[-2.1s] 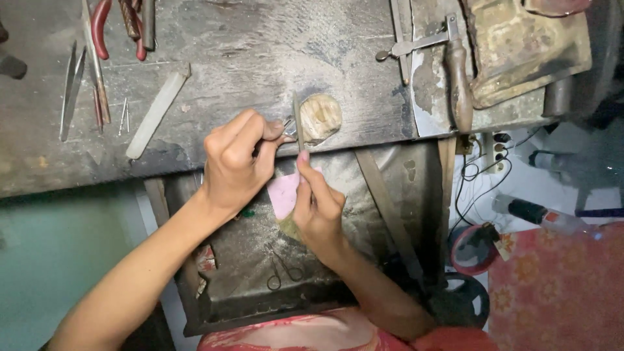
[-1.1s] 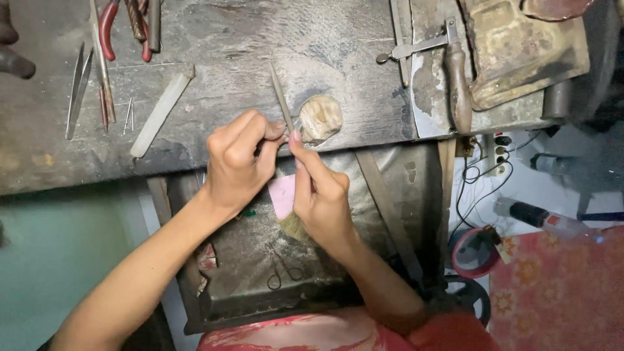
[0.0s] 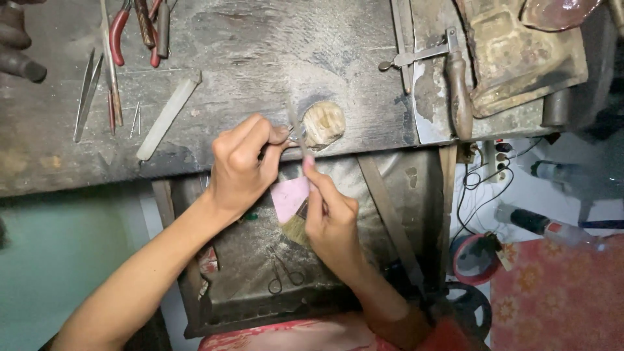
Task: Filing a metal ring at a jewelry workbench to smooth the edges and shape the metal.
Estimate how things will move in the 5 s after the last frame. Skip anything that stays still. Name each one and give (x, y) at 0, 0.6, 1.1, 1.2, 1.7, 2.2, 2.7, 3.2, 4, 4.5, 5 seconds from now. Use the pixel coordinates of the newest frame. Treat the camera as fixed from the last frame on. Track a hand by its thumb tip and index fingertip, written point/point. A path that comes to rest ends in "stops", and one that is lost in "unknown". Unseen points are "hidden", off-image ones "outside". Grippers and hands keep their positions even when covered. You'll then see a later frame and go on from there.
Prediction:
red-handled needle file: (298, 135) (314, 158) (312, 159) (288, 122) (284, 115) (283, 113) (285, 114) (295, 122) (291, 120) (286, 118) (294, 132)
right hand: (314, 187)/(303, 169) (319, 201)/(306, 186) (321, 202)/(311, 183) (307, 172)/(292, 155) (314, 184)/(303, 166) (320, 181)/(307, 162) (309, 167)/(293, 152) (311, 173)/(297, 154) (313, 172)/(299, 154) (311, 171)/(297, 157) (316, 185)/(300, 171)

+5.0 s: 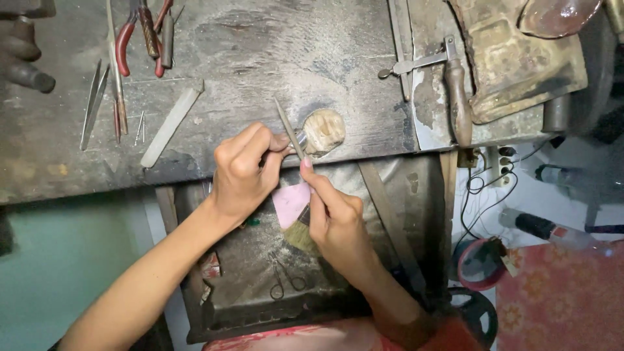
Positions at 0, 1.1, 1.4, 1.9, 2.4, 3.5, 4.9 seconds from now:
red-handled needle file: (293, 138) (317, 164) (282, 124) (288, 130) (301, 143) (318, 167) (321, 166)
right hand: (314, 190)/(299, 177) (333, 208)/(323, 193) (307, 178)/(293, 163) (309, 182)/(297, 168) (321, 198)/(309, 180) (330, 212)/(320, 195) (335, 211)/(325, 192)

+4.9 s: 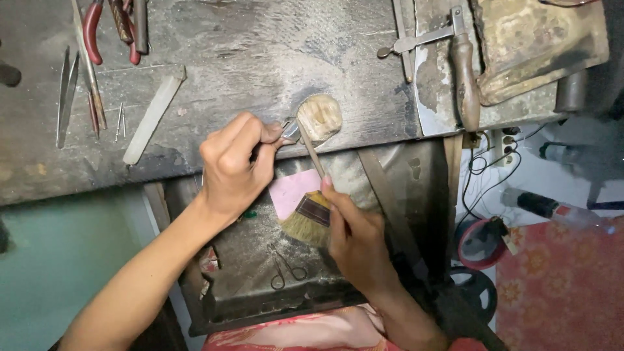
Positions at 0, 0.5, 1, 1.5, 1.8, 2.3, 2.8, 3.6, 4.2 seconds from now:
red-handled needle file: (315, 159) (314, 157) (300, 138) (290, 130) (316, 163) (317, 165) (317, 163) (310, 154) (307, 153)
left hand: (279, 132)/(269, 145) (279, 130)/(270, 144) (280, 131)/(270, 145) (282, 132)/(270, 145) (281, 132)/(268, 147) (266, 129)/(265, 147) (280, 133)/(269, 147) stops
right hand: (331, 207)/(320, 188) (329, 200)/(317, 182) (321, 189)/(305, 172) (313, 182)/(297, 164) (337, 210)/(323, 193) (335, 214)/(322, 190) (335, 212)/(322, 194) (324, 197)/(313, 182) (317, 197)/(307, 183)

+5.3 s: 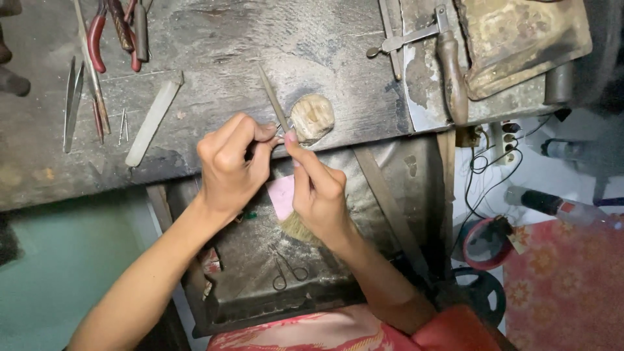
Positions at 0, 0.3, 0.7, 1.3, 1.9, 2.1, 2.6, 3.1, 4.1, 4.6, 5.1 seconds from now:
silver metal ring: (282, 130) (284, 129) (285, 131) (277, 192) (273, 220) (272, 221) (270, 217) (266, 212) (284, 210) (281, 187) (295, 180)
red-handled needle file: (278, 109) (299, 146) (355, 103) (344, 106) stops
flat bristle brush: (295, 225) (295, 225) (295, 225) (298, 240) (322, 239) (302, 264) (324, 234) (328, 220) (282, 258) stops
left hand: (273, 130)/(263, 141) (275, 130)/(264, 143) (276, 134)/(265, 144) (281, 200)/(276, 173) (281, 228)/(266, 215) (276, 225)/(265, 211) (283, 224)/(260, 205) (283, 216)/(260, 200) (306, 215)/(291, 198) (280, 195)/(276, 177) (289, 191)/(289, 168)
right hand: (297, 160)/(285, 146) (306, 186)/(298, 174) (360, 155)/(365, 124) (323, 217)/(323, 214) (328, 233)/(341, 215) (321, 247)/(330, 240) (338, 231)/(360, 215) (340, 229)/(362, 206) (313, 212)/(330, 227) (295, 193)/(297, 182) (297, 188)/(302, 190)

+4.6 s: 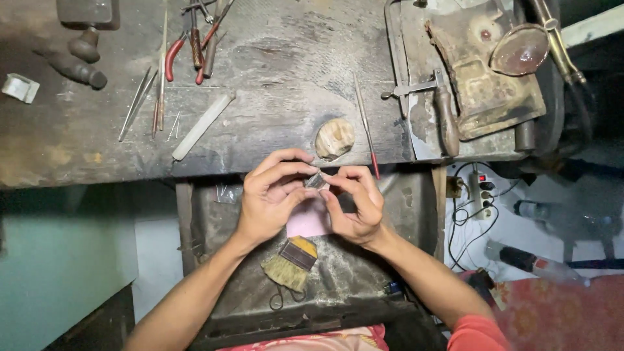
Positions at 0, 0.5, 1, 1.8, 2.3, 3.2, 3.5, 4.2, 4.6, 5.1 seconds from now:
silver metal ring: (315, 180) (324, 180) (323, 180) (323, 178) (317, 181) (323, 180) (326, 180) (325, 185) (329, 183) (330, 191)
left hand: (314, 186)/(313, 170) (318, 188)/(320, 169) (318, 186)/(319, 170) (320, 186)/(315, 177) (326, 191)/(316, 171) (323, 189)/(315, 166) (324, 191)/(318, 167) (328, 192)/(323, 169) (329, 192)/(323, 170) (331, 196)/(325, 174)
right hand: (324, 188)/(328, 178) (324, 187)/(328, 189) (326, 185)/(334, 184) (334, 180)/(333, 176) (328, 180)/(323, 177) (331, 181)/(328, 169) (335, 182)/(332, 172) (330, 182)/(328, 198) (323, 187)/(328, 195) (332, 179)/(341, 208)

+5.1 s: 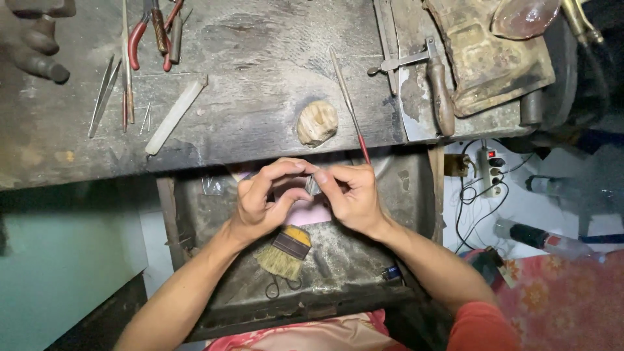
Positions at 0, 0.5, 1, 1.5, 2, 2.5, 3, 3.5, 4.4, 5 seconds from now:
silver metal ring: (313, 184) (310, 185) (303, 167) (302, 168) (299, 174) (305, 169) (307, 169) (307, 180) (295, 171) (293, 169)
left hand: (312, 190)/(304, 167) (311, 191)/(301, 165) (291, 176)/(276, 150) (303, 179)/(280, 150) (308, 188)/(284, 153) (299, 180)/(282, 149) (309, 181)/(297, 153) (317, 187)/(306, 171) (303, 175)/(291, 168) (298, 174)/(287, 174)
right hand: (316, 170)/(328, 200) (316, 172)/(330, 204) (323, 172)/(331, 178) (313, 169)/(311, 159) (314, 170)/(307, 164) (318, 168)/(314, 161) (320, 167)/(316, 161) (313, 169)/(307, 168) (344, 153)/(348, 136) (345, 151)/(346, 142)

